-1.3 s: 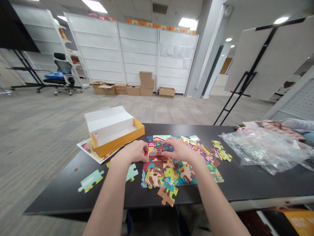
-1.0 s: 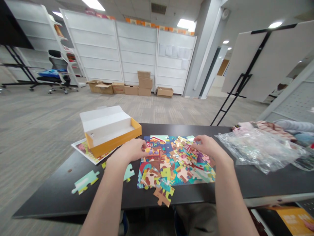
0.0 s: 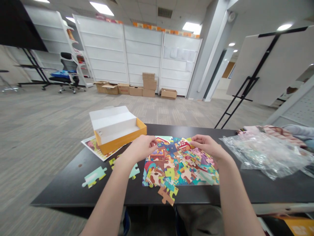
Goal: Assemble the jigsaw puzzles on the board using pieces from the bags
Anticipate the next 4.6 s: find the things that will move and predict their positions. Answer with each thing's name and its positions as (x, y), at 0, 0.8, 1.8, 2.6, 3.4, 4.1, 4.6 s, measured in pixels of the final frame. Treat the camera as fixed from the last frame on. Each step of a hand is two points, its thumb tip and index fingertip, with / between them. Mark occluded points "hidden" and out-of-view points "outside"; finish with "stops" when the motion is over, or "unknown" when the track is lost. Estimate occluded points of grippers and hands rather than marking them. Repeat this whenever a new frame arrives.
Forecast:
red barn window puzzle piece: (184, 144) (169, 146) stops
left hand: (157, 147)/(157, 147) (158, 161)/(159, 151) (165, 149)/(162, 144) (167, 147)/(166, 144) stops
right hand: (189, 143)/(191, 144) (176, 146)/(175, 143) (174, 146)/(173, 144) (173, 149)/(171, 143) stops

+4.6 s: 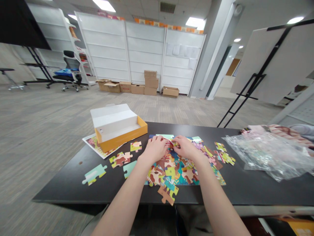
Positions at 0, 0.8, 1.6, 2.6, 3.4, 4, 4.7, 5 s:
red barn roof puzzle piece: (218, 155) (218, 155) (218, 155) (218, 155) (220, 152) (200, 137) (163, 137) (162, 139)
left hand: (168, 145)/(168, 143) (156, 160)/(155, 142) (156, 160)/(154, 143) (155, 158)/(155, 143) (159, 147)/(158, 138) (161, 144)/(159, 138) (157, 141)/(161, 138) (154, 142)/(159, 138)
right hand: (175, 147)/(171, 143) (172, 149)/(170, 145) (176, 150)/(176, 149) (218, 147)/(216, 145) (216, 156)/(213, 150) (200, 137)/(200, 138) (166, 138)/(167, 137) (168, 139)/(168, 137)

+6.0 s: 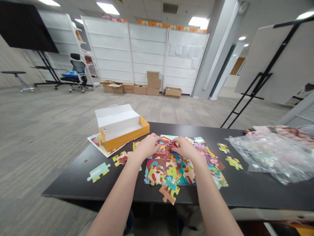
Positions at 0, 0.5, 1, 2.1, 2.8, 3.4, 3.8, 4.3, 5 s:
right hand: (173, 148)/(171, 144) (174, 149)/(170, 147) (176, 150)/(169, 150) (175, 149)/(172, 145) (174, 149)/(171, 147) (169, 148)/(165, 144) (176, 145)/(172, 144) (176, 146)/(174, 145) (229, 143)/(226, 143)

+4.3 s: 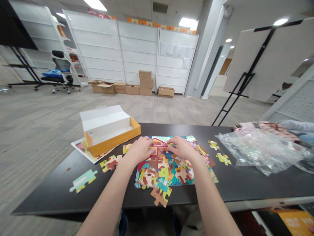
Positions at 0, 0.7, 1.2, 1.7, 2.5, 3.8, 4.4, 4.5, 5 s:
mint sky puzzle piece with red edge: hidden (203, 178) (203, 178) (203, 178) (203, 178) (202, 174) (202, 174) (202, 173) (183, 153)
yellow-green puzzle piece: (224, 159) (224, 159) (224, 159) (222, 158) (205, 153) (225, 159) stops
brown puzzle piece: (159, 197) (159, 197) (159, 197) (159, 197) (162, 200) (163, 195) (175, 179) stops
teal and lime puzzle piece: (163, 187) (163, 187) (163, 187) (163, 187) (166, 190) (167, 186) (178, 172) (177, 171) hidden
left hand: (154, 149)/(153, 147) (154, 148)/(153, 146) (148, 144)/(147, 144) (149, 144)/(148, 144) (164, 214)/(169, 187) (157, 200)/(167, 181) (174, 185)/(178, 166) (174, 185)/(176, 168) (183, 171)/(180, 154)
right hand: (168, 147)/(166, 145) (218, 141)/(216, 140) (225, 148)/(225, 151) (217, 150)/(218, 150) (203, 158)/(203, 155) (204, 181)/(206, 170) (206, 181)/(204, 170) (206, 181)/(205, 169) (181, 156)/(183, 152)

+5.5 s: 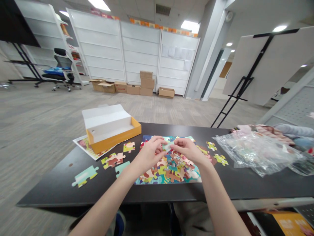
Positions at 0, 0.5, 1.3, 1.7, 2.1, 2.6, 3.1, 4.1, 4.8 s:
mint sky puzzle piece with red edge: (168, 146) (148, 136) (149, 138) stops
left hand: (166, 152)/(168, 146) (145, 136)/(146, 135) (146, 139)/(149, 139) (146, 144)/(151, 142) (145, 144)/(148, 143) (159, 151)/(162, 154) (172, 186)/(172, 171) (172, 185)/(172, 169) (182, 182)/(180, 170)
right hand: (169, 146)/(175, 150) (169, 148)/(170, 143) (167, 148)/(167, 144) (170, 145)/(170, 143) (187, 144)/(188, 143) (175, 159)/(176, 154) (188, 162)/(188, 156) (209, 154)/(208, 151) (194, 152)/(196, 147)

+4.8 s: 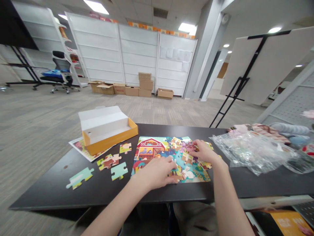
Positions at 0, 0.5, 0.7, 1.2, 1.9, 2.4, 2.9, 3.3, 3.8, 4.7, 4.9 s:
pink and green puzzle piece: (191, 148) (190, 145) (187, 144) (162, 147) (169, 141) (177, 140) (175, 140) (175, 141) (174, 141) (169, 142) (168, 143)
brown and white cow puzzle piece: (144, 174) (144, 174) (144, 174) (144, 174) (144, 174) (160, 176) (175, 172) hidden hidden hidden hidden
left hand: (178, 182)/(176, 171) (187, 177)/(184, 173) (188, 172)/(188, 166) (162, 149)/(164, 139) (136, 187)/(144, 170) (157, 182)/(159, 172) (175, 174)/(173, 167) (177, 170)/(178, 161) (139, 147)/(142, 145) (126, 150)/(125, 143) (132, 143)/(128, 147)
right hand: (190, 152)/(192, 147) (192, 142)/(191, 139) (187, 142)/(188, 139) (162, 144)/(166, 139) (170, 141)/(169, 136) (178, 138)/(177, 133) (176, 139)/(175, 135) (176, 139)/(175, 135) (176, 139)/(176, 135) (170, 141)/(170, 138) (169, 142)/(169, 138)

